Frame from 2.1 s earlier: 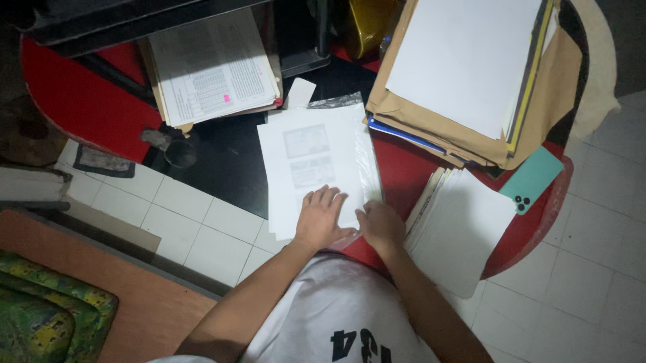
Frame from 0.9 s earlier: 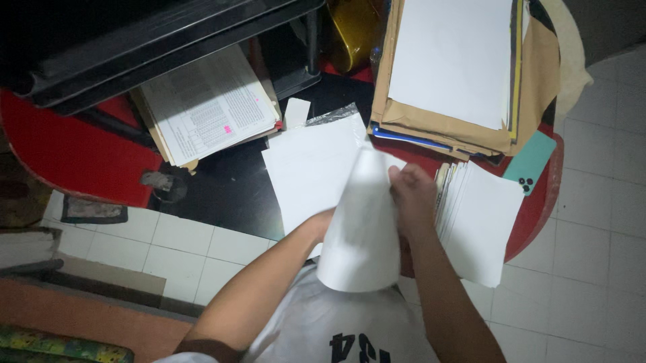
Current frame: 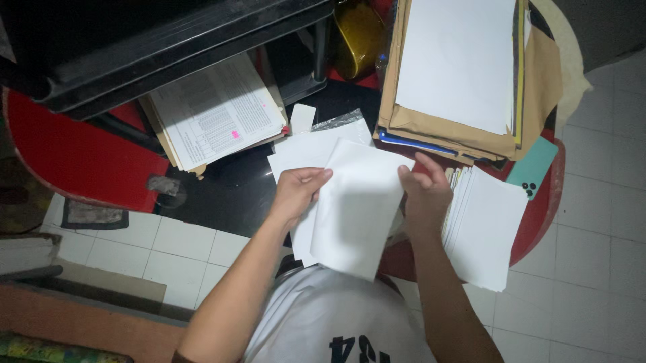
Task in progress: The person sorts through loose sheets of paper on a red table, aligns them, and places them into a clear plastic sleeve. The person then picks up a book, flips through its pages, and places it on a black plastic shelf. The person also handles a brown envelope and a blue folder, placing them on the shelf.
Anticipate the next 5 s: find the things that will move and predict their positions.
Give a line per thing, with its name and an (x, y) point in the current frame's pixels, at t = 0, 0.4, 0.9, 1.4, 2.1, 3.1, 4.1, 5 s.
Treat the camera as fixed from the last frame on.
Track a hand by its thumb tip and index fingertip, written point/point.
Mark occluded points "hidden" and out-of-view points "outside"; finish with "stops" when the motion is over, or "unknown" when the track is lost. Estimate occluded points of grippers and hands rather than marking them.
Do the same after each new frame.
white sheet with printed ID copy: (358, 207) (395, 192) (495, 233) (553, 256) (509, 234) stops
white paper sheet: (301, 161) (301, 161) (301, 161) (301, 161) (301, 161) (442, 216) (403, 210) (424, 221)
left hand: (332, 174)/(334, 177) (388, 185)/(388, 184) (415, 200)/(414, 189) (513, 237)/(497, 244) (416, 226)/(406, 215) (400, 254)/(394, 251) (384, 189)/(373, 196) (374, 190)/(374, 188)
right hand: (401, 168)/(405, 167) (392, 181)/(400, 177) (537, 218)/(530, 222) (617, 238)/(610, 233) (537, 253)/(559, 247) (428, 245)/(434, 216) (383, 236)/(390, 210) (434, 207)/(427, 201)

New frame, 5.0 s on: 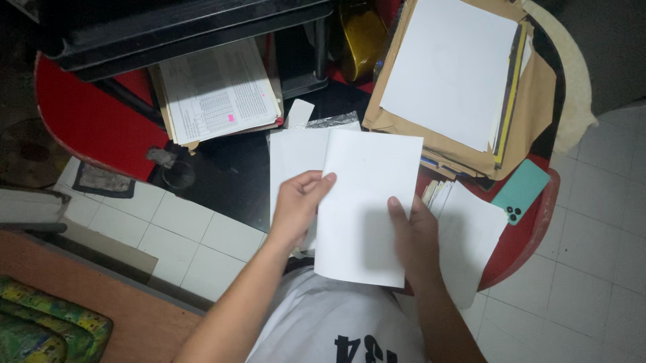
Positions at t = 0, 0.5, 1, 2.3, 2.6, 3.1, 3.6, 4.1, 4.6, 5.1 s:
white paper sheet: (367, 207) (359, 226) (402, 246) (469, 242) (475, 245) (474, 239) stops
white paper sheet: (296, 159) (296, 159) (296, 159) (296, 159) (296, 159) (352, 199) (351, 203) (334, 217) (343, 210) (370, 210)
left hand: (334, 178)/(337, 178) (363, 192)/(359, 183) (356, 215)/(360, 215) (426, 251)/(414, 253) (367, 247)/(361, 221) (361, 254)/(366, 223) (332, 232)/(336, 228) (274, 175)/(276, 173) (312, 193)/(303, 190) (372, 218)/(359, 198)
right hand: (392, 202)/(389, 198) (386, 208)/(423, 176) (457, 207)/(448, 211) (463, 264)/(479, 249) (477, 260)/(487, 250) (437, 243)/(442, 231) (378, 245)/(388, 216) (409, 217)/(406, 213) (394, 216)/(404, 225) (386, 220)/(387, 224)

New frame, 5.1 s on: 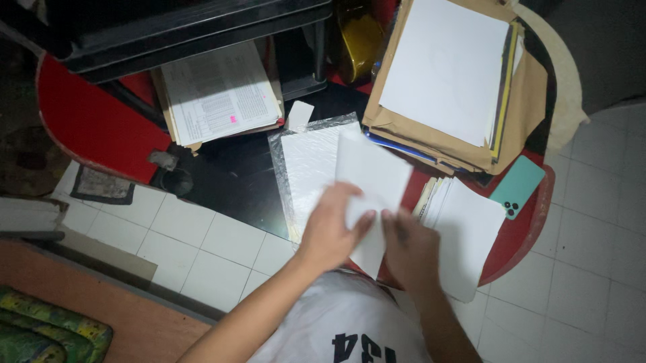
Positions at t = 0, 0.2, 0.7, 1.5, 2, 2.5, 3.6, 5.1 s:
white paper sheet: (368, 197) (379, 202) (382, 210) (378, 214) (396, 216) (467, 240) (470, 244) hidden
stack of folded papers: (458, 238) (458, 238) (458, 238) (458, 238) (458, 238) (458, 238) (451, 245) (456, 293)
clear plastic sleeve: (313, 173) (313, 173) (313, 173) (313, 173) (313, 173) (313, 173) (313, 173) (366, 194)
left hand: (371, 213)/(358, 193) (344, 185)/(355, 180) (353, 194)/(355, 188) (362, 187)/(359, 185) (322, 184)/(332, 178) (438, 221)/(417, 223) (447, 234)/(411, 220) (367, 262)/(362, 235)
right hand: (385, 216)/(386, 220) (409, 213)/(401, 217) (415, 218)/(403, 219) (401, 205)/(452, 173) (445, 198)/(443, 206) (546, 201)/(531, 202) (461, 244)/(462, 255) (483, 303)/(477, 292)

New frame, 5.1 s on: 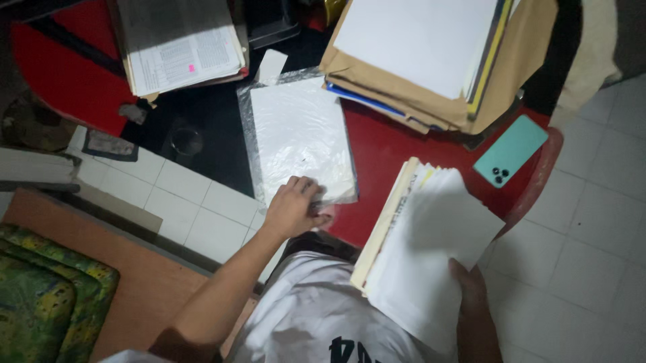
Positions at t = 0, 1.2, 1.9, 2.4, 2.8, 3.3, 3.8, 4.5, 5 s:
stack of folded papers: (424, 252) (287, 249) (273, 229) (263, 229) (257, 220) (259, 205) (254, 199) (259, 196) (260, 194)
clear plastic sleeve: (300, 143) (256, 126) (258, 118) (245, 118) (237, 118) (258, 110) (260, 104) (266, 100) (271, 96)
left hand: (325, 219)/(321, 191) (236, 178)/(282, 161) (260, 171)/(276, 143) (284, 160)/(290, 155) (276, 182)/(288, 177) (223, 191)/(225, 185) (232, 162)/(225, 133) (271, 144)/(280, 138) (261, 131)/(263, 126)
right hand: (449, 263)/(452, 252) (316, 235)/(325, 224) (299, 226)/(315, 208) (286, 222)/(300, 200) (278, 215)/(292, 193) (286, 201)/(300, 189) (282, 198)/(297, 187) (283, 194)/(297, 178) (281, 191)/(303, 172)

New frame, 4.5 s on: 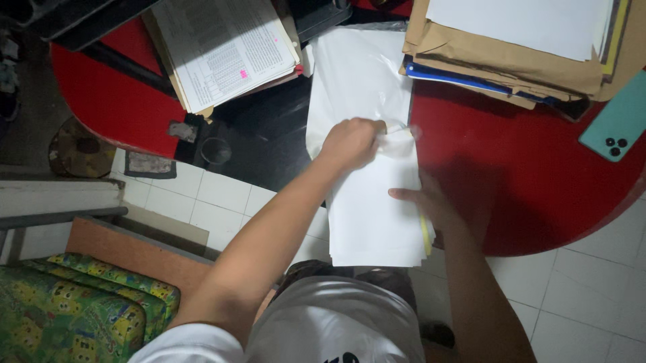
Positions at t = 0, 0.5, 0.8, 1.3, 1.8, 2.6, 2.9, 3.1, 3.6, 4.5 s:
stack of folded papers: (376, 200) (377, 198) (377, 198) (371, 190) (364, 179) (365, 166) (362, 169) (364, 161) (363, 154) (368, 143)
clear plastic sleeve: (360, 91) (359, 86) (357, 88) (355, 81) (366, 72) (362, 70) (355, 65) (364, 73) (368, 71) (374, 66)
left hand: (375, 140)/(383, 132) (356, 126)/(357, 121) (380, 120)/(384, 117) (379, 135)/(379, 132) (333, 140)/(336, 134) (368, 140)/(361, 115) (390, 108)/(395, 101) (370, 140)/(377, 136) (311, 131)/(312, 94) (318, 100)/(320, 91)
right hand: (390, 194)/(396, 174) (389, 192)/(401, 167) (387, 189)/(393, 166) (383, 179)/(385, 161) (385, 170)/(392, 154) (384, 156)/(388, 156) (378, 156)/(382, 151) (384, 153)/(387, 152) (388, 152)/(390, 157) (391, 144)/(392, 145)

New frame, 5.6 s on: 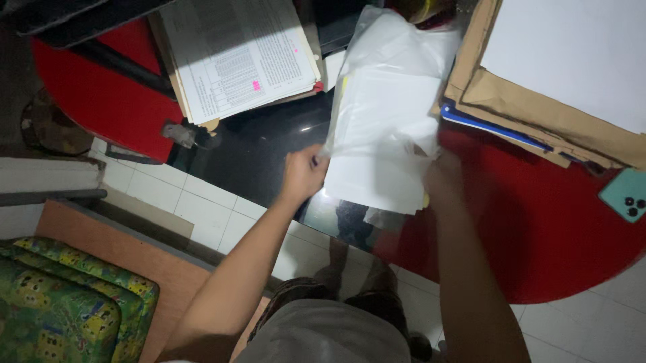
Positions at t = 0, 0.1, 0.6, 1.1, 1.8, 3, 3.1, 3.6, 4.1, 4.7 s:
stack of folded papers: (382, 141) (380, 138) (377, 116) (375, 112) (391, 158) (387, 161) (387, 163) (397, 185) (413, 218) (444, 219)
clear plastic sleeve: (389, 96) (386, 92) (377, 95) (375, 106) (391, 152) (386, 157) (386, 160) (396, 178) (413, 212) (442, 216)
left hand: (326, 158)/(327, 151) (325, 166)/(325, 156) (321, 171)/(325, 156) (324, 179)/(330, 153) (350, 228)/(352, 190) (354, 229)/(356, 213) (356, 232)/(354, 212) (364, 225)/(344, 223) (343, 246)/(351, 238) (361, 226)/(365, 235)
right hand: (413, 151)/(413, 151) (406, 148)/(406, 145) (406, 137)/(414, 126) (409, 154)/(414, 154) (397, 202)/(405, 202) (448, 176)/(445, 163) (445, 168)/(446, 164) (452, 224)/(448, 222) (501, 226)/(493, 223) (533, 206)/(532, 199)

